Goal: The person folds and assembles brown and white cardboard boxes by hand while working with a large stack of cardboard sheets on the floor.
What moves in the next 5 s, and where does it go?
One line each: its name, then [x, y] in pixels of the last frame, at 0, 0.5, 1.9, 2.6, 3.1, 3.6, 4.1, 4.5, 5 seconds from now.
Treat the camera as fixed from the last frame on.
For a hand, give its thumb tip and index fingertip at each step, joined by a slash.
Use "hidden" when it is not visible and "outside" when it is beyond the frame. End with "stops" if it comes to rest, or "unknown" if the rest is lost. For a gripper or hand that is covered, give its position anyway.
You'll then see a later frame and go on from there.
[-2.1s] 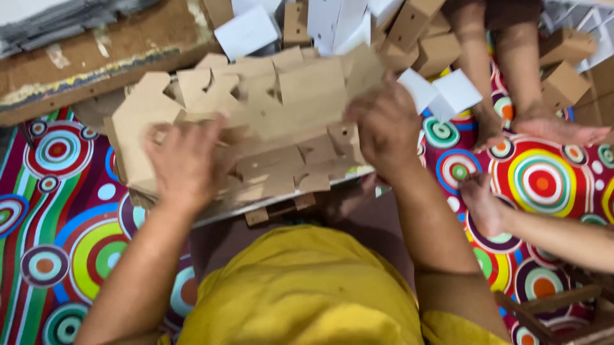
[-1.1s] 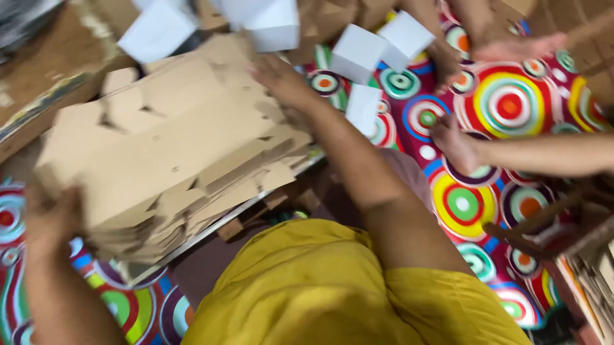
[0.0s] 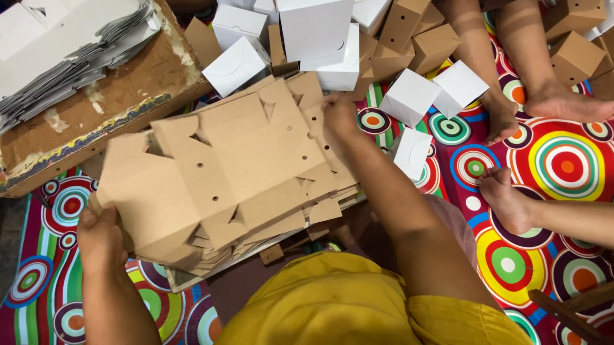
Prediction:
brown die-cut cardboard sheet: [216, 168] [226, 171] [228, 137] [228, 137] [228, 137] [228, 137] [228, 137] hidden hidden
stack of flat brown cardboard sheets: [223, 174] [231, 176] [233, 158] stops
brown cardboard box with holes: [403, 23] [403, 23] outside [452, 210] [406, 271] [372, 277] [231, 262] [197, 244] [213, 219]
left hand: [111, 207]/[110, 198] [141, 200]/[104, 192] [287, 196]/[278, 165] [285, 228]/[275, 156] unknown
right hand: [327, 107]/[318, 104] [303, 108]/[313, 100] [389, 16]/[409, 4] [397, 220]/[383, 188] [324, 208]/[320, 174] [309, 227]/[291, 204] [309, 241]/[300, 227] [302, 215]/[308, 216] [327, 184]/[326, 188]

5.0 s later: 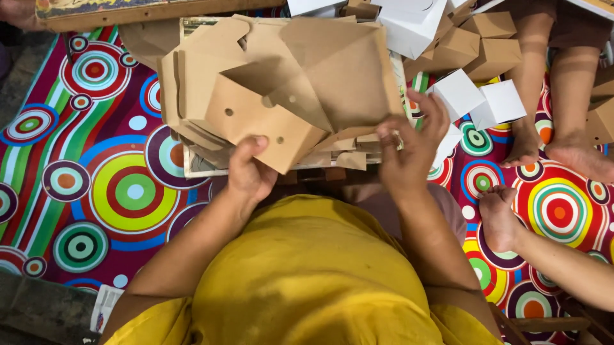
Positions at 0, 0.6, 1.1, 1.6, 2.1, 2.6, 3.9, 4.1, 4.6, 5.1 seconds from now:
brown cardboard box with holes: [288, 105] [282, 110] [281, 96] [305, 76] [287, 95] [323, 90] [294, 114] [285, 106] [302, 92] [293, 93]
left hand: [269, 149]/[272, 131] [247, 140]/[259, 122] [228, 139]/[235, 109] [277, 138]/[244, 94] [258, 99]/[272, 76] [297, 160]/[324, 118] [324, 127]/[328, 127] [327, 152]/[331, 155] [321, 61]/[321, 56] [297, 74]/[305, 70]
right hand: [375, 135]/[374, 137] [330, 153]/[334, 153] [344, 138]/[343, 141] [310, 119]/[341, 80] [304, 138]/[298, 126] [388, 105]/[381, 97] [391, 119]/[392, 122] [395, 117]/[395, 117] [375, 59]/[373, 49] [350, 47]/[353, 48]

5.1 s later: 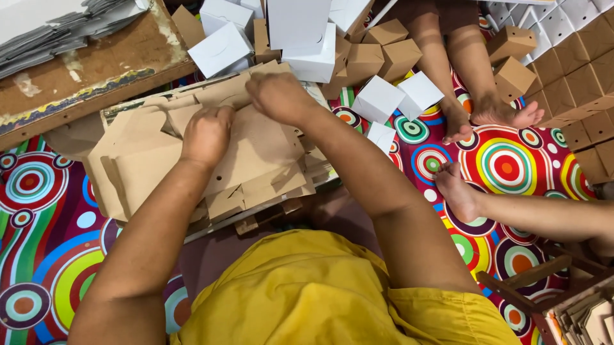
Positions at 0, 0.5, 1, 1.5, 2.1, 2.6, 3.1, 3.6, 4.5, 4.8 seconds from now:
brown cardboard box with holes: [225, 144] [216, 152] [221, 145] [203, 157] stops
brown cardboard box with holes: [363, 62] [363, 62] [363, 62] [360, 60] [302, 145] [263, 172] [260, 173] [272, 165] [278, 177] [281, 182]
left hand: [221, 127]/[226, 122] [250, 150]/[238, 119] [250, 171]/[228, 138] [247, 176]/[226, 138] [312, 192]/[252, 111] [243, 171]/[266, 162] [238, 170]/[265, 170] [253, 175]/[271, 177] [273, 219]/[198, 170] [258, 260]/[190, 181]
right hand: [258, 92]/[261, 91] [263, 105]/[258, 86] [322, 112]/[316, 102] [347, 55]/[347, 69] [350, 148]/[317, 159] [299, 203]/[304, 174] [288, 210]/[296, 181] [312, 182]/[318, 149] [326, 188]/[319, 160] [331, 182]/[322, 168]

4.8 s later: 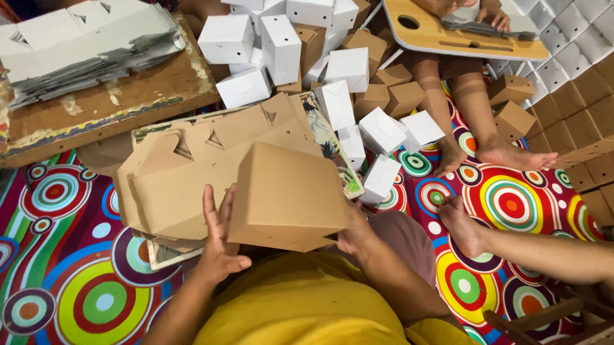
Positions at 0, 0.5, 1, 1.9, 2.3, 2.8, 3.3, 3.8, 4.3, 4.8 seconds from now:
brown cardboard box with holes: [288, 196] [259, 205] [244, 201] [255, 206] [241, 186] [238, 189] [228, 169] [226, 163] [230, 159] [231, 158]
left hand: [260, 264]/[205, 186] [253, 229]/[252, 196] [223, 208]/[250, 200] [203, 222]/[229, 206] [190, 220]/[241, 206] [191, 222]/[244, 212] [210, 212]/[224, 186] [278, 213]/[271, 177] [223, 191]/[227, 189] [219, 193]/[218, 194]
right hand: [335, 199]/[328, 187] [295, 221]/[325, 177] [299, 178]/[311, 174] [311, 154]/[305, 150] [286, 177]/[290, 178] [280, 210]/[283, 207] [266, 196]/[268, 172] [258, 187]/[258, 182] [265, 179]/[264, 177] [274, 180]/[273, 178]

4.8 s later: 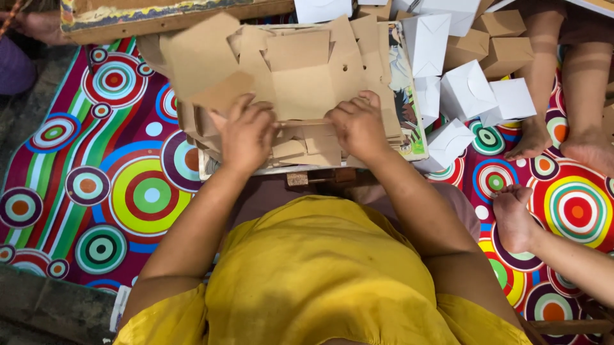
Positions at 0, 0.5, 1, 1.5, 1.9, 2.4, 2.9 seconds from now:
brown cardboard box with holes: [288, 86] [280, 89] [264, 99] stops
brown cardboard box with holes: [466, 48] [466, 48] [466, 48] [478, 49] [505, 54] [342, 160] [314, 117]
left hand: [272, 123]/[271, 122] [284, 104]/[291, 84] [335, 146]/[317, 104] [333, 149]/[315, 109] [337, 114]/[324, 89] [290, 145]/[328, 150] [336, 165]/[274, 97]
right hand: [331, 121]/[331, 118] [337, 159]/[335, 146] [461, 51]/[475, 35] [461, 62]/[475, 42] [523, 79]/[523, 71] [386, 143]/[371, 130] [341, 167]/[354, 124]

